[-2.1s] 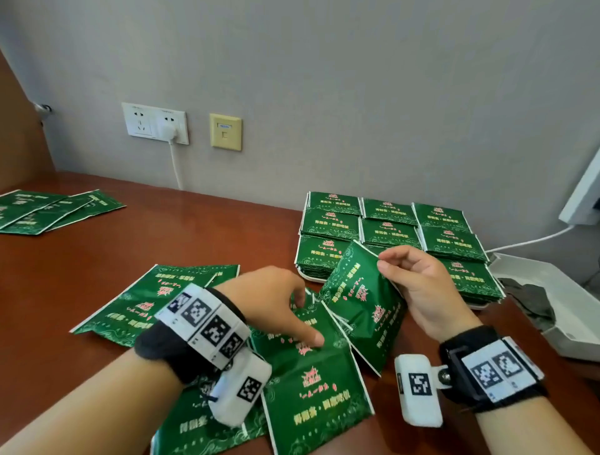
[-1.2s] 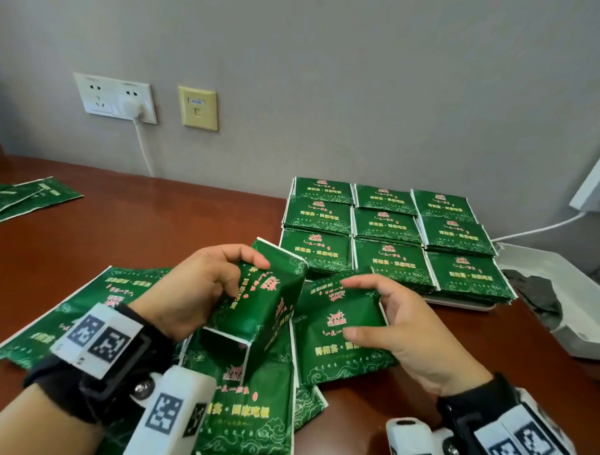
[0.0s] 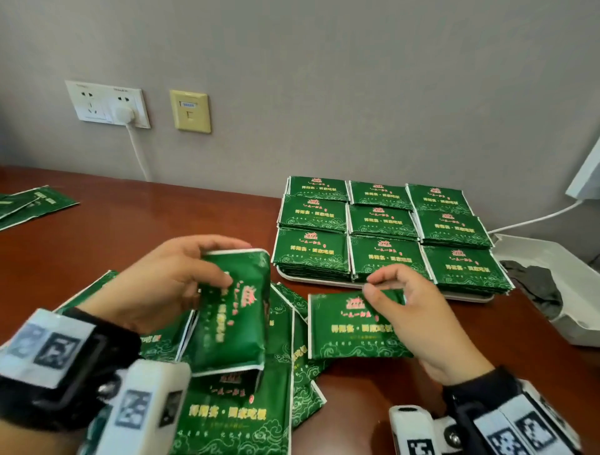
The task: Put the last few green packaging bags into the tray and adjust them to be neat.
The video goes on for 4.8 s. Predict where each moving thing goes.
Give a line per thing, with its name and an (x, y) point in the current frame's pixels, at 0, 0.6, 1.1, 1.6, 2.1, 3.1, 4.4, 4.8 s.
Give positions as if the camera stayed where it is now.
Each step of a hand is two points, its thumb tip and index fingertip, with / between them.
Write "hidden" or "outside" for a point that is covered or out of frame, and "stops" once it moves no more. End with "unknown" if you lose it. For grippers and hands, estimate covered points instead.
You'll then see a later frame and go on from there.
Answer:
green packaging bag: (356, 326) (358, 331) (345, 325) (387, 213) (382, 221) (375, 225) (383, 221) (383, 221)
green packaging bag: (232, 311) (295, 301) (290, 295) (321, 215) (308, 249) stops
green packaging bag: (239, 399) (239, 399) (239, 399) (239, 399) (239, 399) (239, 399) (319, 350) (311, 341)
left hand: (235, 295)/(253, 258) (279, 279)/(249, 300) (266, 286)/(279, 280) (308, 203)/(310, 195) (299, 258)/(299, 238) (312, 263)/(299, 235) (276, 362)/(303, 288) (277, 330)/(278, 295)
right hand: (362, 288)/(368, 282) (343, 331)/(347, 304) (347, 317)/(344, 303) (407, 214)/(407, 196) (388, 229)/(396, 199) (375, 232)/(387, 218) (335, 380)/(337, 303) (348, 352)/(338, 302)

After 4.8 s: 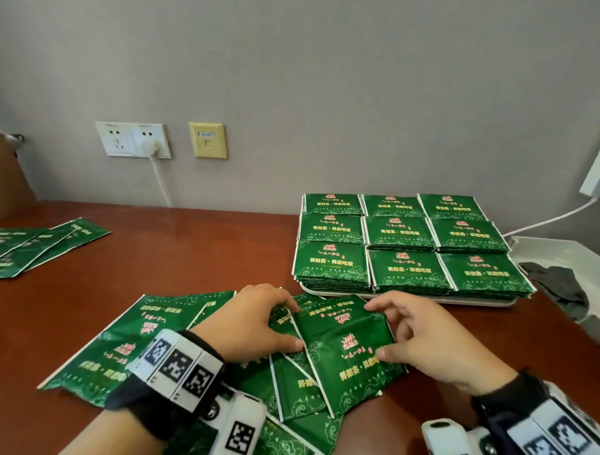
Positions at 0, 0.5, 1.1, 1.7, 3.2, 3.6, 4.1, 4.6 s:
green packaging bag: (347, 352) (361, 339) (388, 302) (392, 305) (511, 246) (499, 266) (496, 269) (490, 267)
green packaging bag: (295, 371) (307, 337) (288, 288) (326, 348) (422, 227) (469, 200) (456, 203) (451, 208)
left hand: (308, 343)/(305, 310) (305, 354)/(289, 299) (255, 256)/(264, 252) (315, 348)/(337, 333) (391, 220)/(418, 201) (458, 197)/(460, 185) (455, 202)/(450, 187) (449, 222)/(434, 199)
right hand: (377, 362)/(363, 314) (385, 331)/(378, 303) (405, 277)/(410, 264) (400, 289)/(399, 278) (528, 256)/(529, 250) (515, 267)/(536, 253) (475, 284)/(511, 265) (470, 288)/(503, 266)

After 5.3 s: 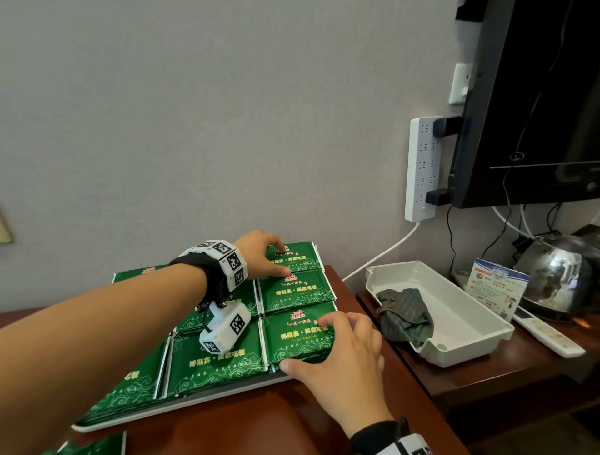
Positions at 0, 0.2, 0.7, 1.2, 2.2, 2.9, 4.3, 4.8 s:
green packaging bag: outside outside outside outside outside outside (119, 454) (223, 348)
green packaging bag: outside outside outside outside outside outside outside (23, 350)
left hand: (292, 271)/(283, 252) (290, 262)/(285, 253) (271, 285)/(269, 283) outside outside outside outside outside/(13, 332)
right hand: (280, 366)/(316, 323) (280, 367)/(317, 323) (260, 352)/(294, 315) outside outside/(113, 433) (148, 440)/(111, 447) outside (233, 349)/(228, 338)

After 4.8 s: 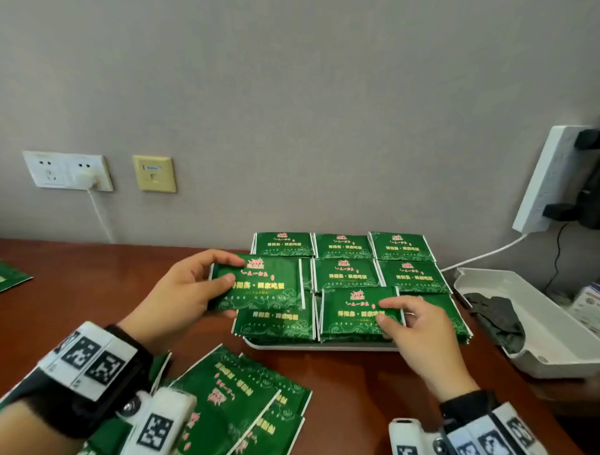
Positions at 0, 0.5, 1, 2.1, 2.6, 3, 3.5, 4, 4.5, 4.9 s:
green packaging bag: (360, 312) (349, 321) (347, 316) (347, 313) (347, 314) (355, 312) stops
green packaging bag: (258, 282) (272, 244) (278, 237) (288, 241) (289, 240) (282, 241) stops
green packaging bag: (220, 402) (220, 402) (220, 402) (220, 402) (220, 402) (220, 402) (210, 412) (225, 425) (240, 387) (240, 391)
green packaging bag: hidden hidden hidden hidden hidden hidden (47, 424) (24, 416) (50, 380) (98, 387)
left hand: (233, 279)/(243, 268) (254, 239)/(261, 234) (267, 234)/(271, 227) (295, 254)/(274, 236) (296, 256)/(277, 236) (248, 351)/(229, 346) (128, 412)/(92, 352) (61, 407)/(24, 366) (25, 333)/(24, 307) (55, 337)/(65, 322)
right hand: (377, 316)/(377, 306) (336, 343)/(348, 308) (344, 374)/(344, 329) (343, 328)/(343, 309) (337, 326)/(344, 304) (307, 353)/(313, 346) (216, 439)/(234, 358) (226, 453)/(240, 358) (264, 351)/(253, 347) (244, 388)/(242, 379)

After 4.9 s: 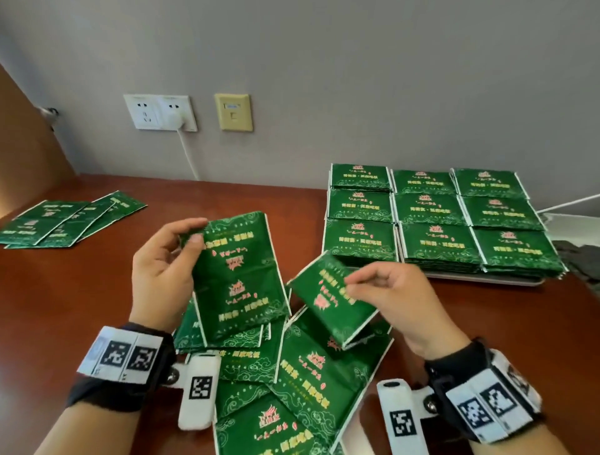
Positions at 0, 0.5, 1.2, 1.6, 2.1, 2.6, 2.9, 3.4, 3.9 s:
green packaging bag: (333, 298) (331, 329) (342, 354) (332, 344) (343, 324) (337, 301) (344, 284) (351, 256) (440, 164)
green packaging bag: (237, 275) (226, 261) (258, 269) (272, 274) (274, 312) (268, 310) (273, 281) (269, 279) (339, 163)
left hand: (198, 238)/(206, 226) (201, 242)/(195, 215) (254, 296)/(261, 255) (260, 300)/(267, 264) (283, 314)/(308, 285) (282, 322)/(300, 287) (280, 260)/(267, 246) (257, 283)/(267, 248) (331, 160)/(348, 145)
right hand: (345, 291)/(344, 284) (317, 325)/(318, 286) (318, 331)/(334, 306) (331, 301)/(329, 287) (356, 306)/(344, 265) (363, 292)/(357, 264) (367, 284)/(367, 269) (367, 279)/(374, 251) (464, 172)/(464, 154)

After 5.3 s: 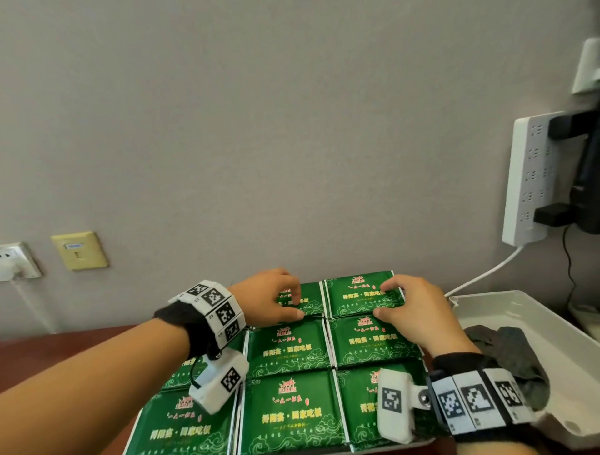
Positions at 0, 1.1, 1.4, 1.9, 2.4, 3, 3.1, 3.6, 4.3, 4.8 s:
left hand: (305, 315)/(298, 305) (301, 313)/(299, 305) (287, 325)/(284, 316) outside outside outside outside outside outside outside
right hand: (372, 308)/(379, 287) (365, 315)/(377, 285) (360, 298)/(370, 271) outside outside outside outside outside outside outside

